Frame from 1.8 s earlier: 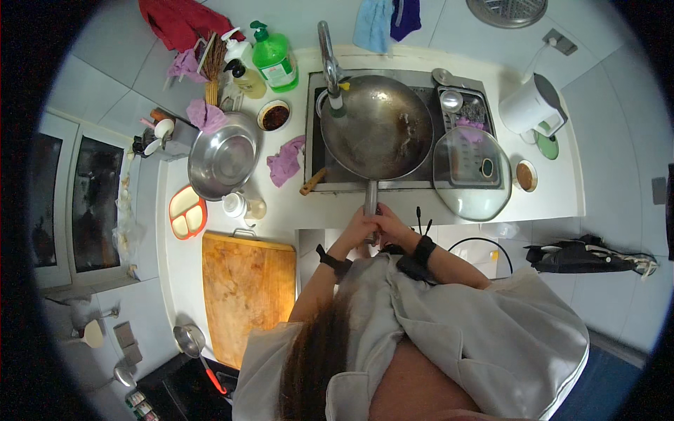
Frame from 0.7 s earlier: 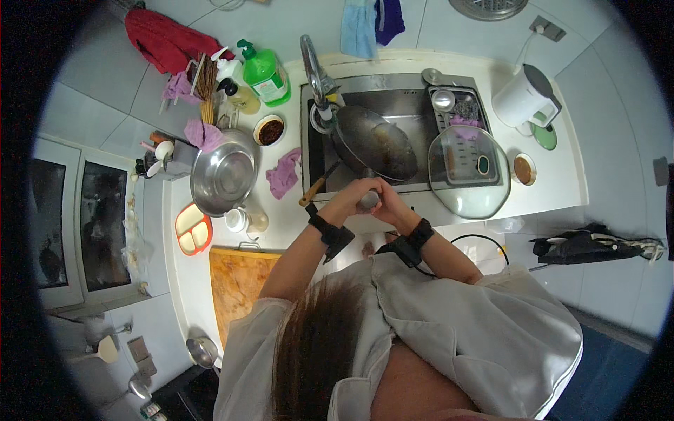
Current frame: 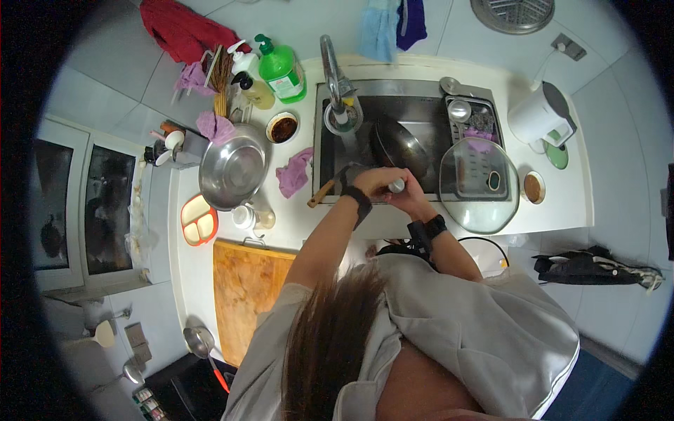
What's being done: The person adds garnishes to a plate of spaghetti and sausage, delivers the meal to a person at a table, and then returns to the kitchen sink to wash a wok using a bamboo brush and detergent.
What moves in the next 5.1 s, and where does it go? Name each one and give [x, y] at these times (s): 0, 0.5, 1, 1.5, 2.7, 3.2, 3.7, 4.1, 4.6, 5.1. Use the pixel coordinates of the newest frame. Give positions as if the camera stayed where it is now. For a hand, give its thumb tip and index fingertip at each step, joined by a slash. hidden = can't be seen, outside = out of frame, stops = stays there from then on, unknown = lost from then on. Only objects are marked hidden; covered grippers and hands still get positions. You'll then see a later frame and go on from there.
dark metal wok: [399, 147] [403, 148] [401, 143] [399, 147] [392, 159] [377, 157] stops
wire skimmer with wooden handle: [341, 174] [347, 171] [343, 192] [299, 220] [349, 178] [385, 167] [385, 166] [376, 175] [370, 176] [368, 168]
glass pot lid: [479, 184] [479, 184] [479, 184] [479, 184] [479, 184] [483, 185] [479, 179] [483, 154] [476, 131] [475, 124]
left hand: [404, 174]/[396, 188] [333, 192]/[335, 181] [319, 222]/[309, 219] [274, 304]/[260, 301] [303, 226]/[292, 226] [340, 199]/[346, 210] [344, 211]/[351, 219] [346, 227]/[356, 229] [351, 229]/[360, 230] [356, 210]/[366, 213]
right hand: [401, 167]/[389, 171] [424, 156]/[421, 160] [428, 148]/[426, 152] [409, 166]/[409, 171] [348, 197]/[341, 200] [473, 189]/[484, 175] [480, 175]/[491, 168] [490, 148]/[498, 141] [482, 122]/[488, 112] [475, 121]/[479, 106]

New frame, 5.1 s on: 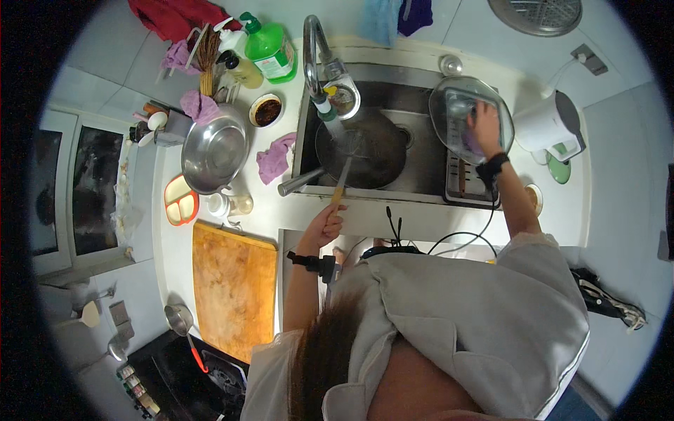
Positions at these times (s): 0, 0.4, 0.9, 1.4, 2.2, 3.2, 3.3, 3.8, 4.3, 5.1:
wire skimmer with wooden handle: [349, 161] [351, 163] [335, 163] stops
green detergent pump bottle: [271, 52] [271, 52] [271, 52] [271, 52] [246, 59] [395, 214] [397, 210] [397, 202] [410, 187] [378, 29]
bamboo pot brush: [206, 61] [206, 61] [206, 61] [206, 61] [206, 61] [206, 61] [206, 61] [206, 61] [206, 61] [223, 50]
left hand: [333, 204]/[344, 208] [336, 205]/[347, 213] [336, 202]/[345, 209] [338, 198]/[343, 207] [336, 195]/[336, 195] [388, 248]/[393, 192] [399, 233]/[392, 187] [415, 220]/[401, 184] [404, 211]/[390, 171] [219, 70]/[211, 70]
right hand: [471, 119]/[478, 103] [406, 161]/[402, 148] [370, 157]/[365, 144] [240, 40]/[246, 22] [238, 17]/[241, 5] [398, 223]/[395, 221] [398, 214]/[388, 207] [408, 198]/[400, 160] [425, 173]/[437, 157] [390, 6]/[394, 1]

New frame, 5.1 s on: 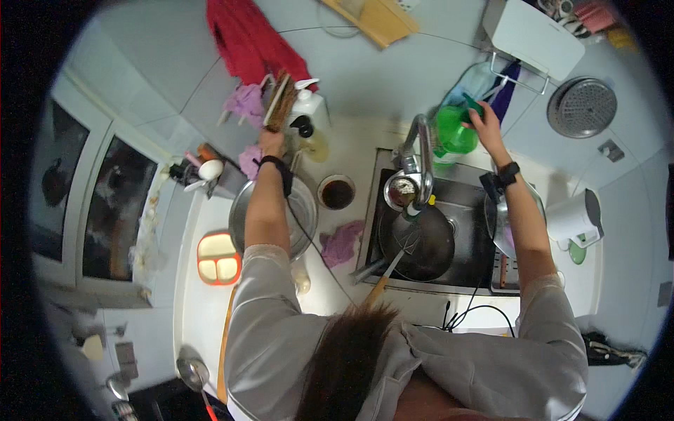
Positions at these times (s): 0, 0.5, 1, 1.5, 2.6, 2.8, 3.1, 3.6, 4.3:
green detergent pump bottle: [454, 131] [425, 122] [430, 133] stops
bamboo pot brush: [278, 109] [260, 108] [263, 108] [244, 111] [389, 234] [444, 266] [441, 249] [464, 252] [442, 245]
left hand: [273, 131]/[263, 128] [268, 132]/[256, 127] [263, 132]/[257, 125] [253, 117]/[251, 115] [400, 274]/[388, 255] [384, 289]/[378, 274] [376, 284]/[370, 277] [375, 289]/[377, 296] [386, 275]/[389, 280]
right hand: [468, 108]/[469, 102] [444, 99]/[440, 80] [467, 114]/[473, 91] [491, 160]/[492, 137] [421, 312]/[428, 271] [476, 310]/[480, 281] [458, 276]/[462, 257] [474, 270]/[477, 253] [447, 253]/[449, 244]

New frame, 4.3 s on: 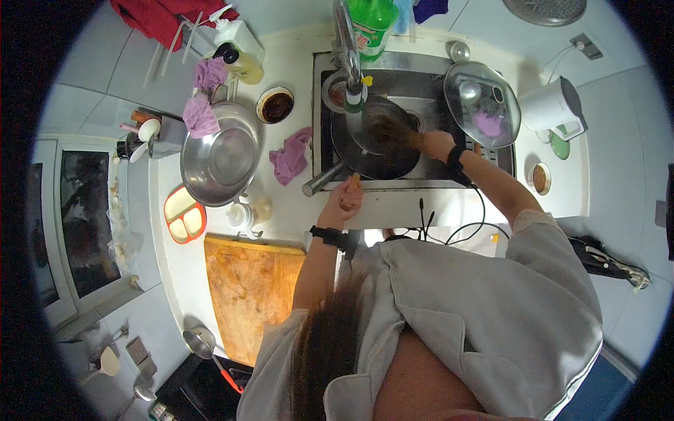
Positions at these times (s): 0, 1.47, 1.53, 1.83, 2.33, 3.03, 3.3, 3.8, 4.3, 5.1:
wire skimmer with wooden handle: [364, 142] [362, 154] [367, 150] [369, 156] [352, 153] [346, 197] [245, 257] [153, 395] [130, 375] [129, 372]
bamboo pot brush: [405, 137] [413, 125] [406, 135] [422, 129] [461, 131] [427, 139] [405, 130] [401, 136] [396, 131] [403, 119]
left hand: [353, 179]/[356, 184] [338, 207]/[347, 216] [343, 201]/[352, 212] [343, 207]/[349, 222] [341, 213]/[333, 216] [301, 288]/[286, 268] [241, 396]/[231, 391] unknown
right hand: [413, 145]/[414, 136] [441, 155]/[444, 134] [428, 159]/[430, 137] [447, 146]/[447, 131] [481, 155]/[484, 137] [450, 154]/[444, 138] [432, 138]/[426, 130] [409, 140]/[406, 136] [412, 131]/[413, 128] [419, 126]/[420, 124]

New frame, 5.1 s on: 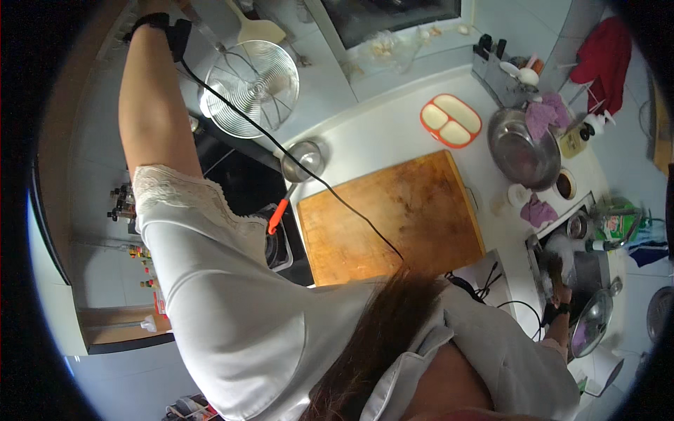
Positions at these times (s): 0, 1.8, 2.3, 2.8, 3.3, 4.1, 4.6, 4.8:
wire skimmer with wooden handle: [238, 72] [308, 66] stops
bamboo pot brush: [556, 274] [556, 265] [560, 297] [551, 274] [550, 272] [560, 262] [548, 290] [556, 260]
left hand: outside [467, 189]/[477, 173] [517, 241]/[522, 229] [515, 242]/[518, 230] [512, 240]/[513, 233] stops
right hand: [556, 288]/[556, 288] [553, 274]/[553, 271] [560, 309]/[563, 303] [554, 288]/[555, 277] [549, 292]/[552, 286] [560, 273]/[555, 270] [553, 302]/[548, 298] [555, 275]/[554, 269]

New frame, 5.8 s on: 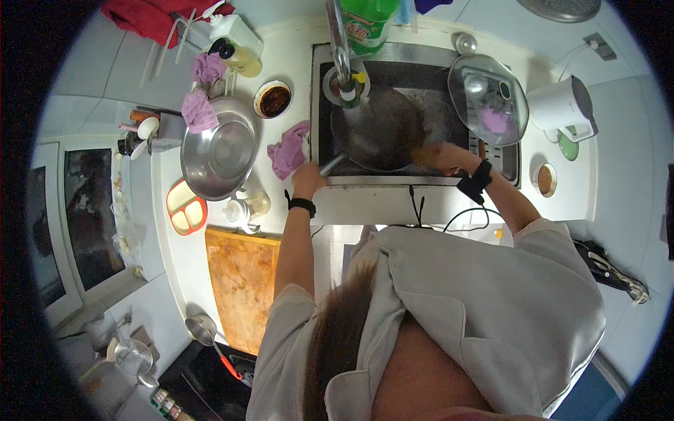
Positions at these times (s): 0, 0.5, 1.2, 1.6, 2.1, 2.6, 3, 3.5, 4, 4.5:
bamboo pot brush: [416, 153] [413, 128] [403, 154] [410, 124] [398, 121] [382, 130] [386, 159] [431, 132] [449, 122] [446, 156]
right hand: [423, 158]/[418, 150] [419, 145]/[416, 134] [404, 160]/[403, 156] [421, 136]/[421, 132] [413, 136]/[413, 129] [396, 139]/[400, 133] [395, 159]/[393, 156] [446, 155]/[446, 137] [455, 163]/[462, 140] [464, 174]/[466, 167]

